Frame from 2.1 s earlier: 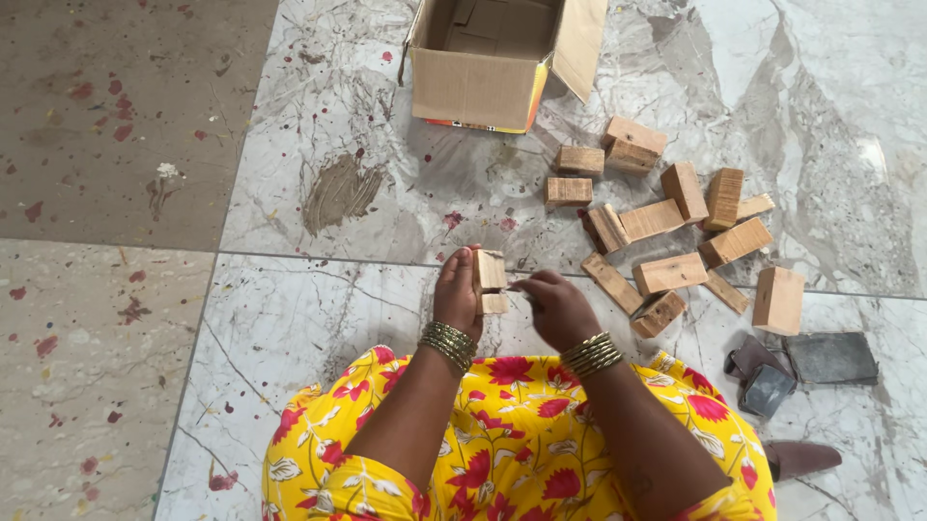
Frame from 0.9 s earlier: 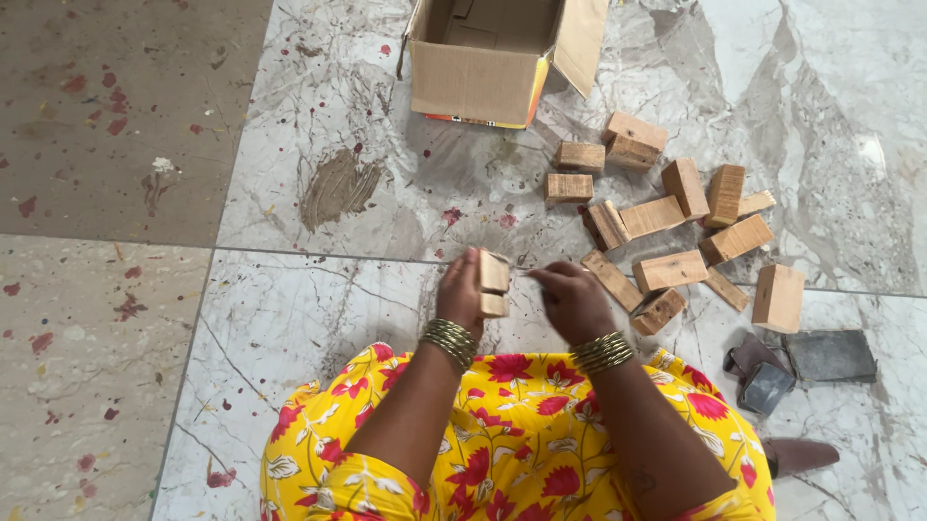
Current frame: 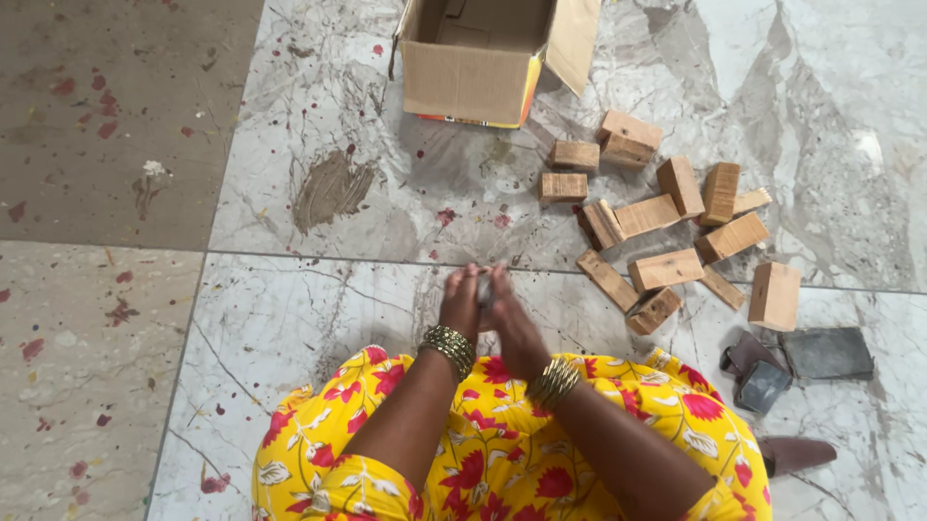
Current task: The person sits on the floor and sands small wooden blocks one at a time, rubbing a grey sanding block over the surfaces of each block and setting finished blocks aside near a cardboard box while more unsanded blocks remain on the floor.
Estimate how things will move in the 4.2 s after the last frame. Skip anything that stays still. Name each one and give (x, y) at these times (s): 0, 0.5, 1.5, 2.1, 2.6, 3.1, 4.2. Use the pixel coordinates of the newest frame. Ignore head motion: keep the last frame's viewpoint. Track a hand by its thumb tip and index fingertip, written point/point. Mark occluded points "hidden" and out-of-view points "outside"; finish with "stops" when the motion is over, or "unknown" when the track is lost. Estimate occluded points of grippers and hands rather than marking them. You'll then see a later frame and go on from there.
slotted wooden block: (481, 300) (470, 309) (481, 317) (467, 298) (453, 291) (454, 285) (445, 276)
grey sanding pad: (485, 289) (474, 295) (489, 296) (469, 287) (447, 306) (450, 308) (480, 296)
left hand: (470, 264)/(478, 270) (458, 270)/(470, 283) (463, 282)/(477, 293) (455, 262)/(468, 272) (439, 266)/(453, 274) (434, 259)/(451, 268) (420, 248)/(433, 253)
right hand: (497, 300)/(498, 263) (481, 298)/(488, 264) (487, 289)/(488, 262) (477, 302)/(479, 267) (458, 322)/(457, 284) (461, 324)/(459, 291) (497, 284)/(475, 291)

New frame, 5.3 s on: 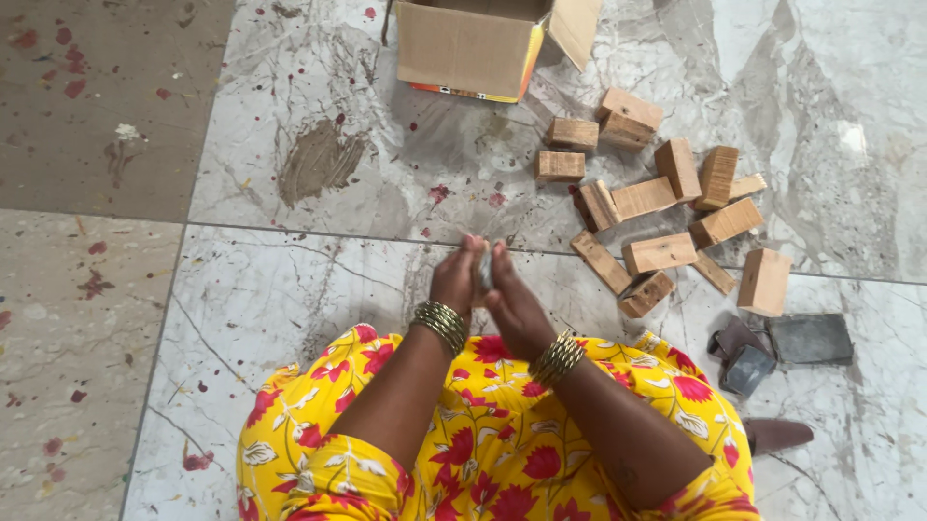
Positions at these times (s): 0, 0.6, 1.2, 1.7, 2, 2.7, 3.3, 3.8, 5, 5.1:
slotted wooden block: (478, 275) (485, 273) (497, 243) (500, 257) (477, 223) (527, 232) (454, 285) (444, 298) (428, 294) (436, 297)
grey sanding pad: (485, 266) (495, 246) (508, 227) (500, 217) (512, 213) (538, 204) (469, 270) (440, 283) (426, 275) (434, 270)
left hand: (464, 240)/(483, 246) (474, 237)/(489, 240) (488, 211)/(501, 216) (485, 222)/(503, 225) (456, 196)/(474, 195) (505, 195)/(524, 200) (433, 256)/(454, 258) (422, 259)/(442, 262) (408, 253)/(430, 258) (421, 256)/(436, 261)
right hand: (491, 290)/(498, 242) (485, 261)/(496, 222) (535, 208)/(501, 220) (511, 211)/(505, 198) (519, 212)/(510, 204) (559, 228)/(535, 193) (492, 284)/(476, 254) (473, 303)/(438, 273) (455, 295)/(426, 263) (451, 290)/(427, 252)

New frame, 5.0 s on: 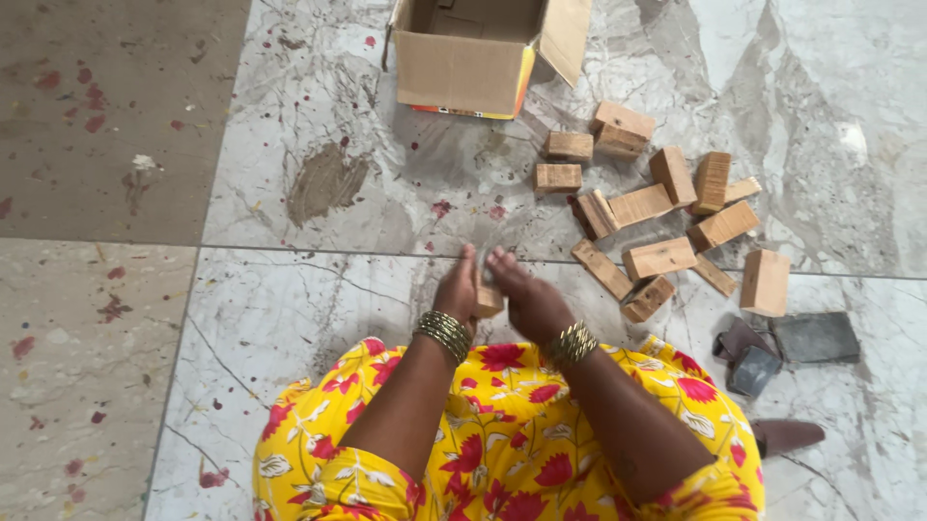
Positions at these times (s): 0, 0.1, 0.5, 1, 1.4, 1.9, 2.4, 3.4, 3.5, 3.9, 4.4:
slotted wooden block: (487, 292) (496, 294) (491, 293) (479, 280) (456, 262) (454, 269) (443, 281) (478, 281) (477, 278) (509, 290) (515, 297)
grey sanding pad: (488, 271) (499, 265) (495, 262) (490, 266) (457, 288) (454, 300) (440, 316) (508, 275) (485, 286) (520, 276) hidden
left hand: (466, 250)/(485, 255) (479, 253)/(493, 258) (473, 257)/(487, 260) (472, 253)/(480, 251) (434, 243)/(442, 245) (435, 247)/(444, 251) (421, 254)/(436, 264) (457, 260)/(462, 256) (456, 258)/(463, 254) (494, 263)/(505, 262) (506, 269)/(509, 267)
right hand: (519, 290)/(488, 259) (516, 284)/(492, 246) (516, 284)/(491, 251) (508, 284)/(492, 246) (495, 318)/(462, 282) (493, 325)/(462, 285) (473, 338)/(447, 298) (520, 299)/(517, 274) (499, 323)/(483, 291) (537, 294)/(521, 250) (540, 308)/(528, 260)

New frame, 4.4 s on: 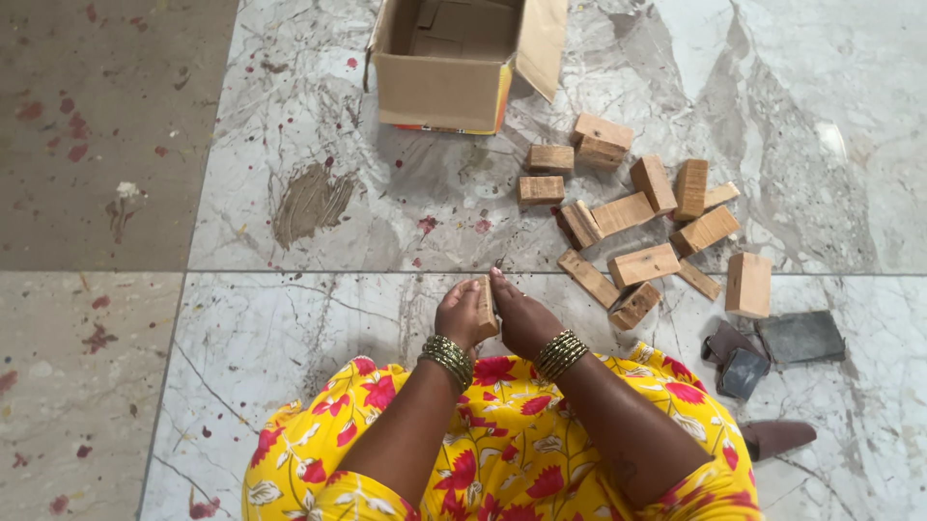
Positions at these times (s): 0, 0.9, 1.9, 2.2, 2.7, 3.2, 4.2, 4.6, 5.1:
slotted wooden block: (485, 307) (479, 331) (475, 323) (419, 291) (411, 301) (399, 305) (393, 312) (409, 308) (400, 304)
left hand: (474, 280)/(478, 277) (472, 311)/(468, 309) (465, 302)/(473, 298) (400, 279)/(412, 275) (395, 286)/(410, 285) (383, 289)/(398, 289) (380, 292)/(392, 293) (401, 293)/(407, 293) (412, 293)/(407, 291)
right hand: (509, 318)/(494, 269) (479, 335)/(474, 276) (482, 313)/(474, 260) (445, 349)/(419, 308) (437, 359)/(412, 312) (424, 368)/(394, 322) (413, 374)/(382, 326) (437, 363)/(419, 316) (442, 365)/(421, 310)

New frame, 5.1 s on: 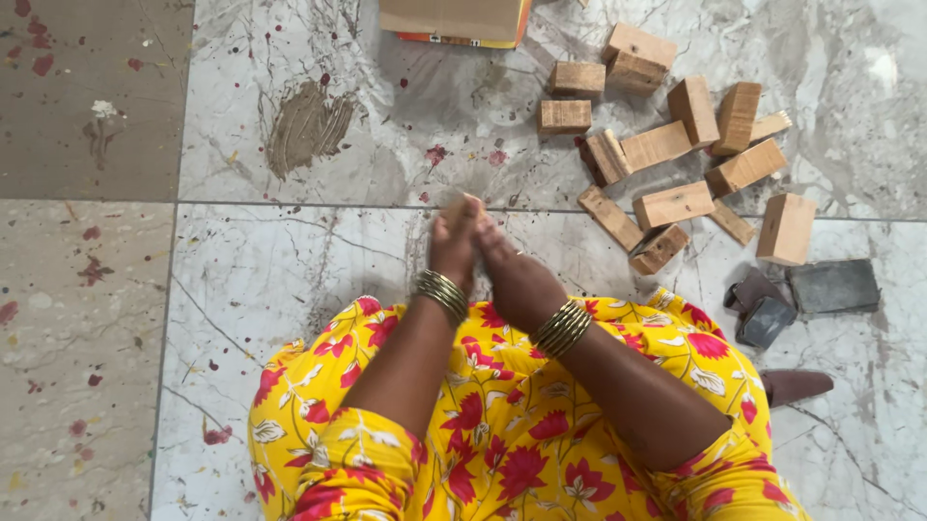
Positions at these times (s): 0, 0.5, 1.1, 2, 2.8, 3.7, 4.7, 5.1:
slotted wooden block: (463, 216) (502, 223) (496, 225) (473, 201) (507, 211) (510, 231) (510, 223) (506, 217)
grey sanding pad: hidden (530, 204) hidden hidden (548, 220) (540, 234) (555, 231) (561, 240)
left hand: (478, 203)/(469, 203) (488, 205)/(499, 200) (474, 199)/(496, 200) (444, 179)/(463, 162) (482, 179)/(497, 174) (498, 196)/(506, 199) (490, 189)/(511, 196) (484, 186)/(508, 195)
right hand: (508, 278)/(488, 221) (540, 232)/(539, 177) (532, 239)/(510, 192) (533, 251)/(501, 213) (553, 222)/(535, 205) (545, 234)/(531, 221) (550, 233)/(543, 217) (555, 234)/(538, 229)

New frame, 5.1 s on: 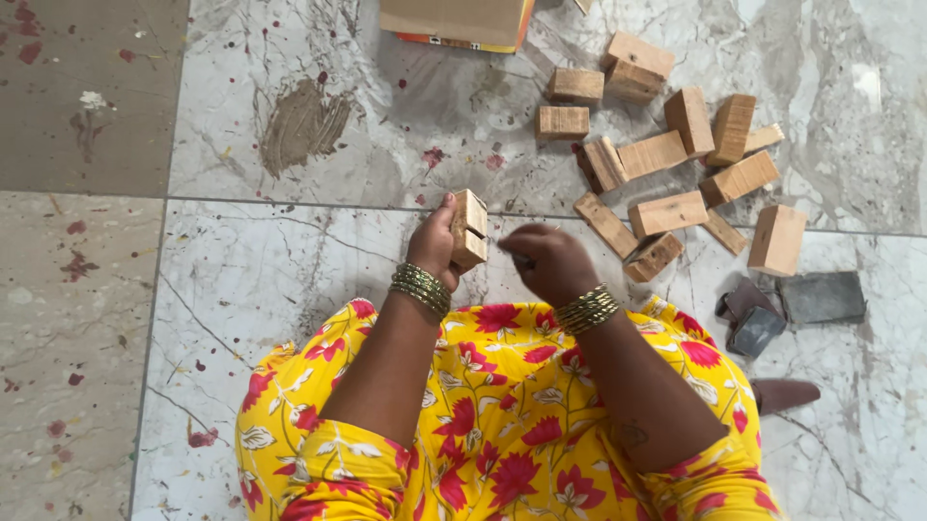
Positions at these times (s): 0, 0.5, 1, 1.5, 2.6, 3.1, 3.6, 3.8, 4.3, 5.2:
slotted wooden block: (469, 229) (469, 215) (471, 220) (472, 221) (470, 229) (468, 216) (506, 253) (479, 228) (481, 236) (503, 225)
grey sanding pad: (519, 256) (536, 229) (537, 210) hidden hidden (477, 229) (482, 234) (484, 235) (486, 242) (547, 230)
left hand: (448, 196)/(472, 206) (444, 186)/(467, 190) (449, 190)/(461, 196) (449, 200)/(476, 209) (448, 204)/(468, 213) (448, 195)/(460, 196) (494, 223)/(501, 221) (467, 210)/(475, 207) (473, 207)/(479, 202) (514, 203)/(510, 196)
right hand: (513, 250)/(496, 244) (525, 223)/(518, 206) (522, 233)/(532, 192) (482, 297)/(490, 232) (477, 289)/(486, 230) (473, 289)/(477, 224) (513, 213)/(518, 178) (485, 243)/(485, 199) (478, 246)/(500, 197) (545, 192)/(553, 159)

